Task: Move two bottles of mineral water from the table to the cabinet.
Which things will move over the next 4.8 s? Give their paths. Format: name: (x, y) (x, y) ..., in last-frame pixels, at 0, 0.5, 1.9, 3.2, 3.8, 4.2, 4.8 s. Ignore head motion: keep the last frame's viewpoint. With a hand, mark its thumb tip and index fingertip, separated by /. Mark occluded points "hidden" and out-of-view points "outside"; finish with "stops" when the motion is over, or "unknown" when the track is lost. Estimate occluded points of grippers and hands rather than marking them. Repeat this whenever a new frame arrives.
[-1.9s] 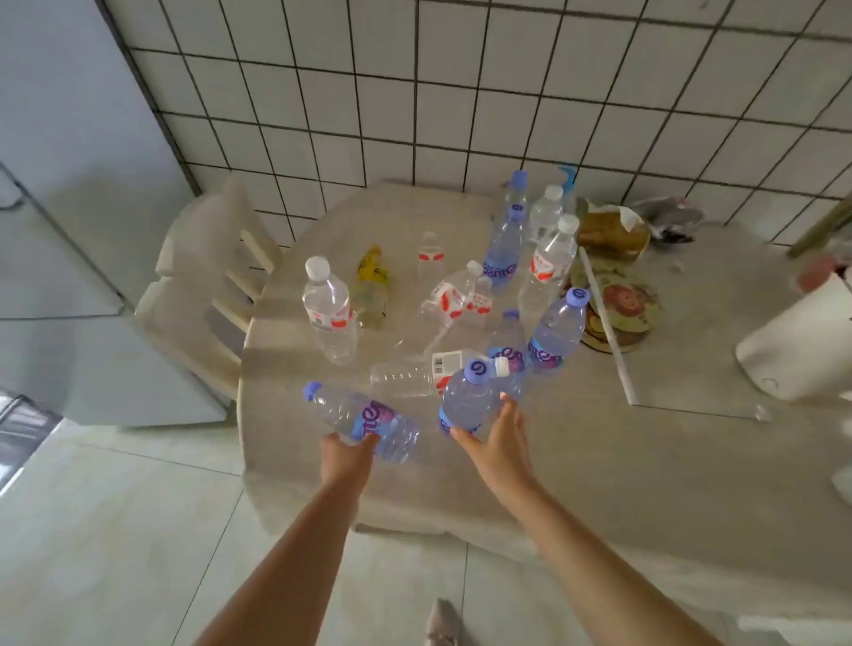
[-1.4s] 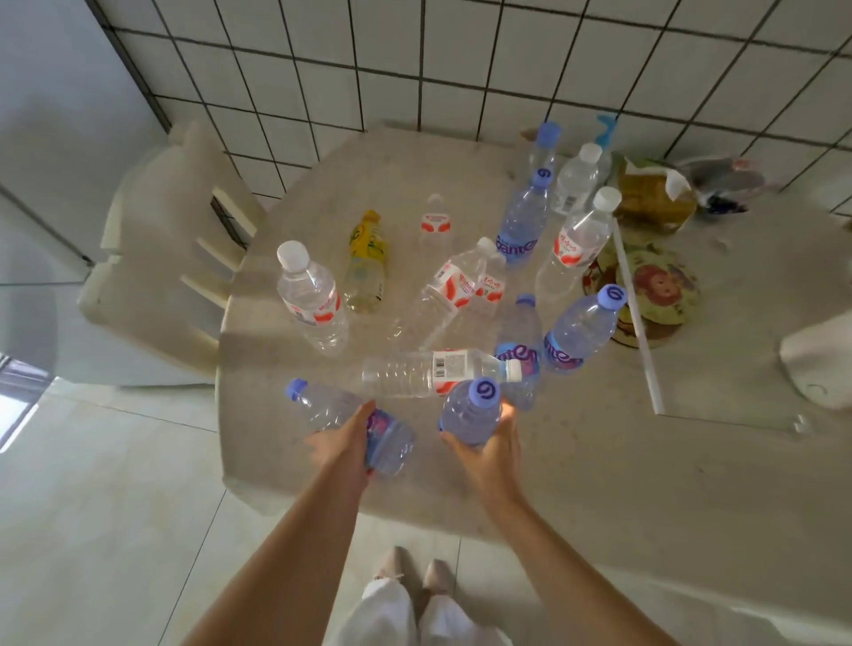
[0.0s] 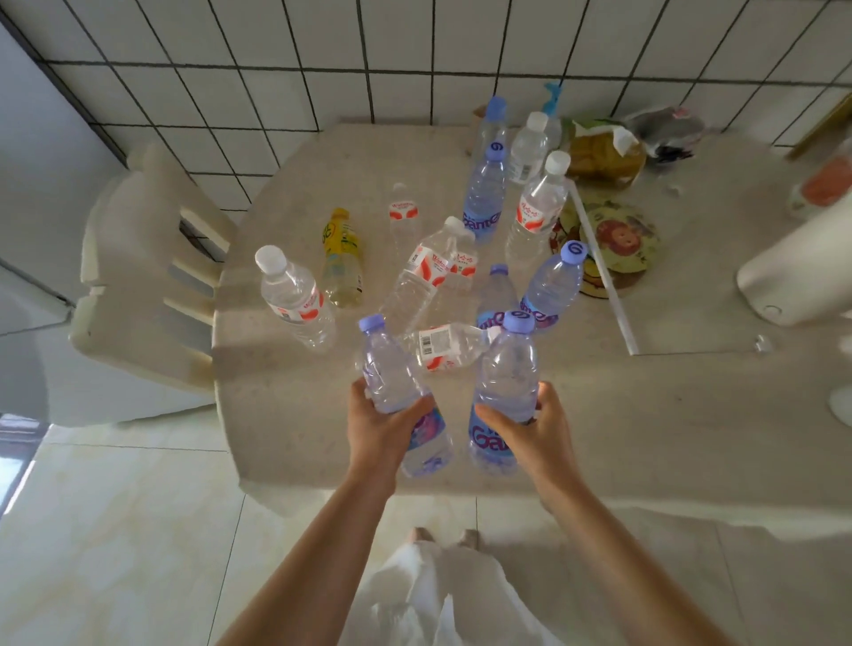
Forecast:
blue-capped Ganten water bottle: (403, 397) (610, 430) hidden hidden hidden hidden hidden
blue-capped Ganten water bottle: (505, 392) (661, 489) hidden hidden hidden hidden hidden
left hand: (434, 400)/(389, 380) (580, 465)/(563, 411) unknown
right hand: (476, 410)/(509, 393) (608, 488)/(649, 491) unknown

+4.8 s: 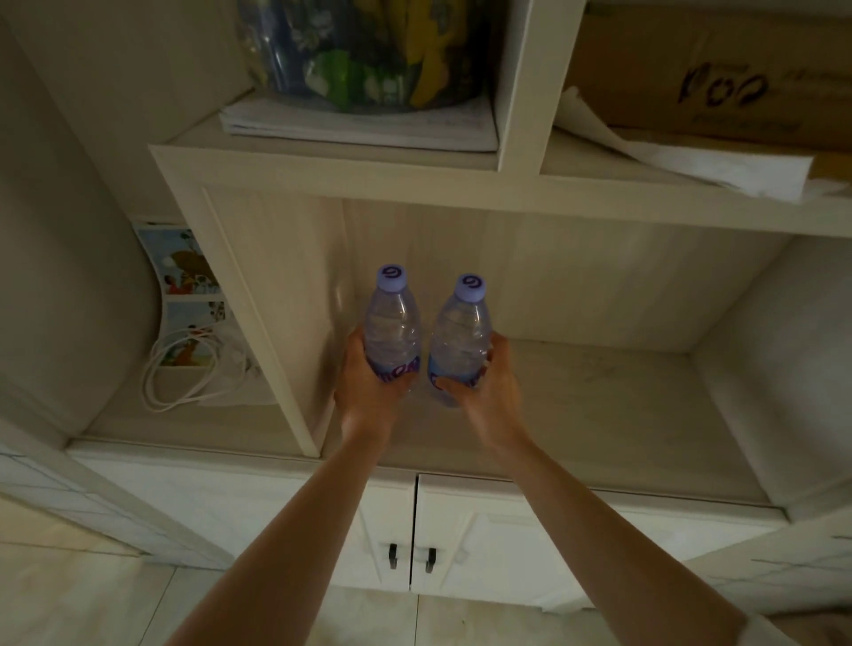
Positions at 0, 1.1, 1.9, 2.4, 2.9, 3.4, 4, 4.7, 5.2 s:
blue-capped Ganten water bottle: (391, 332) (382, 319) (377, 286) stops
blue-capped Ganten water bottle: (459, 340) (452, 324) (449, 305) stops
left hand: (421, 366)/(378, 333) (388, 387)/(358, 351) (387, 571)/(380, 546) outside unknown
right hand: (438, 381)/(474, 338) (431, 368)/(477, 348) (423, 545)/(416, 505) outside unknown

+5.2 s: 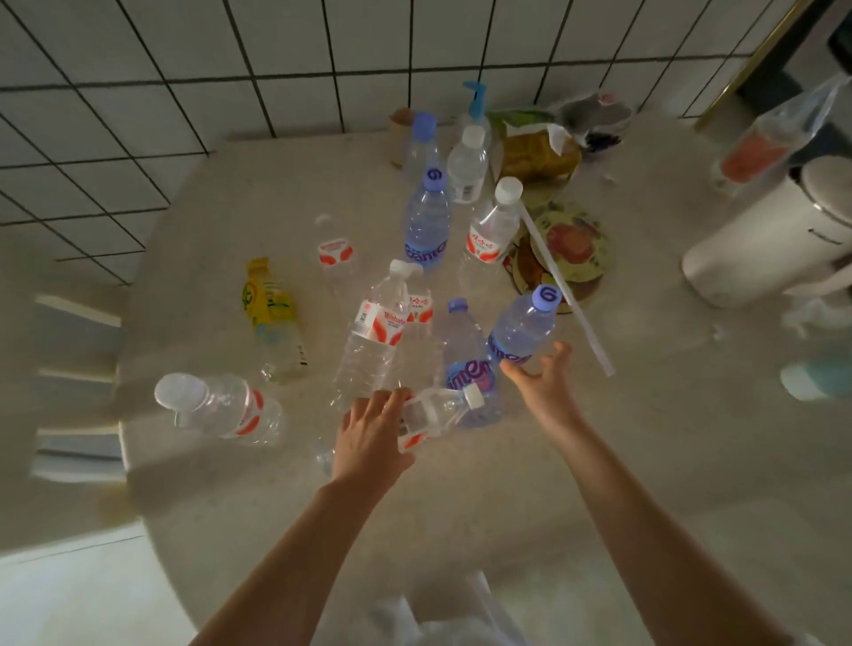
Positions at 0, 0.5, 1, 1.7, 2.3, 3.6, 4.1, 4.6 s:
clear red-label Wahaha water bottle: (410, 422) (407, 423) (428, 401) (481, 451) outside hidden hidden hidden
blue-capped Ganten water bottle: (522, 328) (522, 328) (544, 340) (586, 501) outside hidden hidden hidden
left hand: (417, 454)/(410, 389) (417, 450)/(409, 402) (441, 438)/(421, 388) (497, 471)/(493, 432) outside unknown
right hand: (498, 364)/(548, 346) (494, 346)/(528, 318) (518, 359)/(549, 331) (553, 501)/(591, 485) outside unknown

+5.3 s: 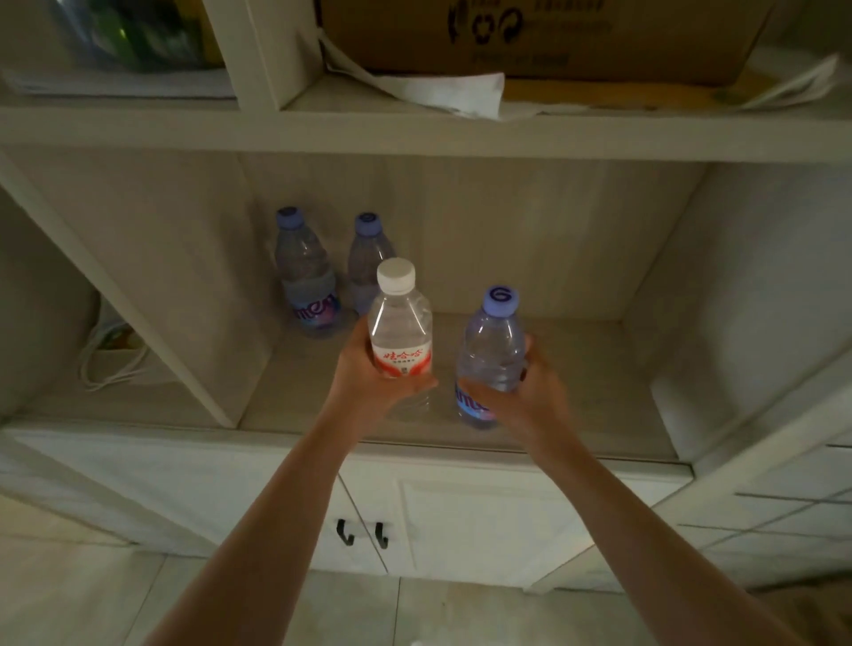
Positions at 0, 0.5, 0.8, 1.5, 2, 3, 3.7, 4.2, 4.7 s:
clear red-label Wahaha water bottle: (401, 341) (414, 330) (433, 295) (442, 270) (444, 267) hidden hidden hidden hidden
blue-capped Ganten water bottle: (490, 357) (492, 352) (502, 311) (503, 280) (503, 279) hidden hidden hidden hidden
left hand: (431, 380)/(400, 326) (439, 386)/(403, 340) (451, 349)/(416, 304) (458, 318)/(425, 279) (447, 330)/(417, 297) outside unknown
right hand: (459, 383)/(493, 344) (462, 391)/(505, 345) (478, 351)/(517, 315) (482, 310)/(518, 279) (487, 334)/(522, 313) outside unknown

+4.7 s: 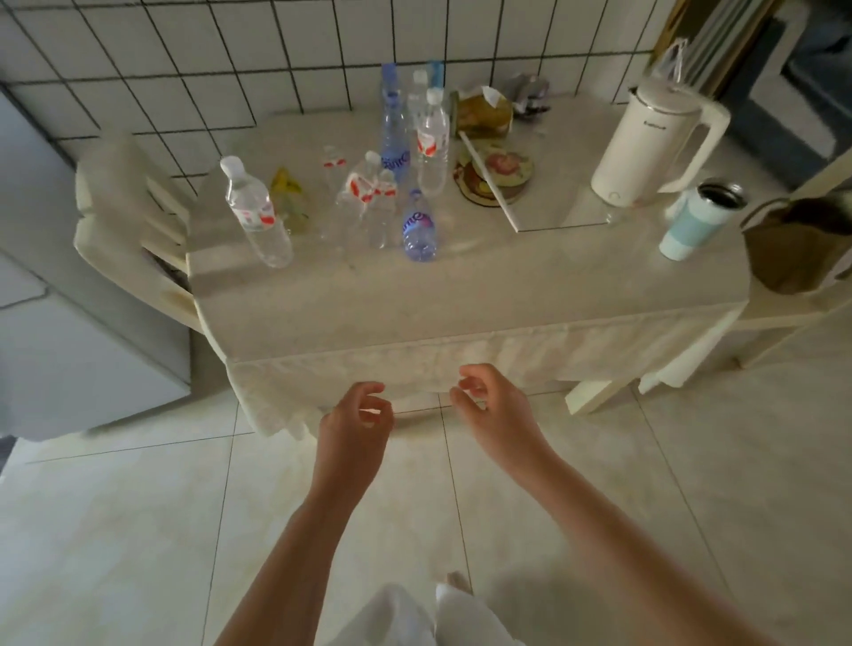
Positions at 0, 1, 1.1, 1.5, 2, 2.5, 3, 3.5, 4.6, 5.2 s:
clear red-label Wahaha water bottle: (257, 213) (257, 213) (257, 213) (249, 215) (251, 212) (288, 180) (370, 180) (426, 241) outside hidden
blue-capped Ganten water bottle: (418, 228) (418, 228) (418, 228) (418, 226) (418, 223) (415, 210) (440, 204) (483, 276) outside hidden
left hand: (386, 403)/(386, 386) (282, 222)/(224, 217) (280, 217)/(228, 215) (283, 213)/(242, 209) (281, 210)/(246, 204) (313, 183)/(287, 175) (384, 190)/(367, 177) (429, 255)/(425, 236) outside unknown
right hand: (452, 388)/(459, 368) (391, 211)/(410, 212) (393, 212)/(418, 211) (396, 224)/(429, 222) (388, 214)/(418, 228) (389, 207)/(417, 211) (412, 198)/(441, 201) (450, 271)/(491, 268) outside unknown

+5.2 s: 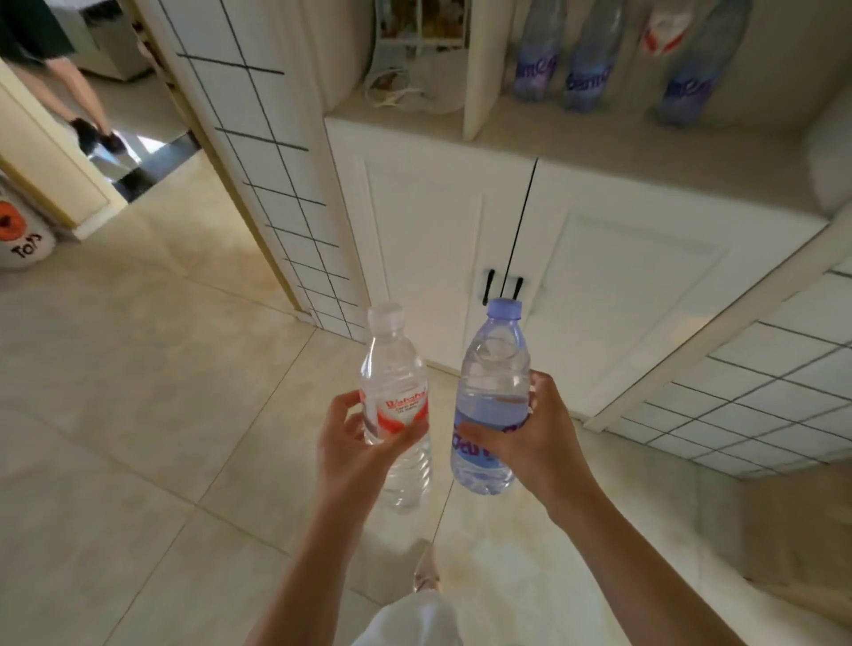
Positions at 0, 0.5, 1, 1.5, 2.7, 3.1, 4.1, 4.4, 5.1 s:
clear red-label Wahaha water bottle: (397, 406) (548, 234) (727, 123) (756, 47) (735, 48) (783, 47) (798, 34) (802, 31) (821, 14)
blue-capped Ganten water bottle: (491, 397) (632, 234) (805, 117) (848, 41) (809, 65) (850, 61) outside outside outside
left hand: (429, 430)/(380, 397) (547, 289)/(509, 258) (709, 185)/(661, 157) (729, 119)/(710, 73) (715, 120)/(684, 88) (754, 121)/(734, 92) unknown
right hand: (454, 429)/(501, 384) (579, 282)/(613, 264) (725, 177)/(767, 143) (762, 105)/(829, 66) (728, 144)/(790, 111) (769, 133)/(826, 116) (794, 96)/outside (787, 124)/(832, 108) (728, 143)/(744, 127)

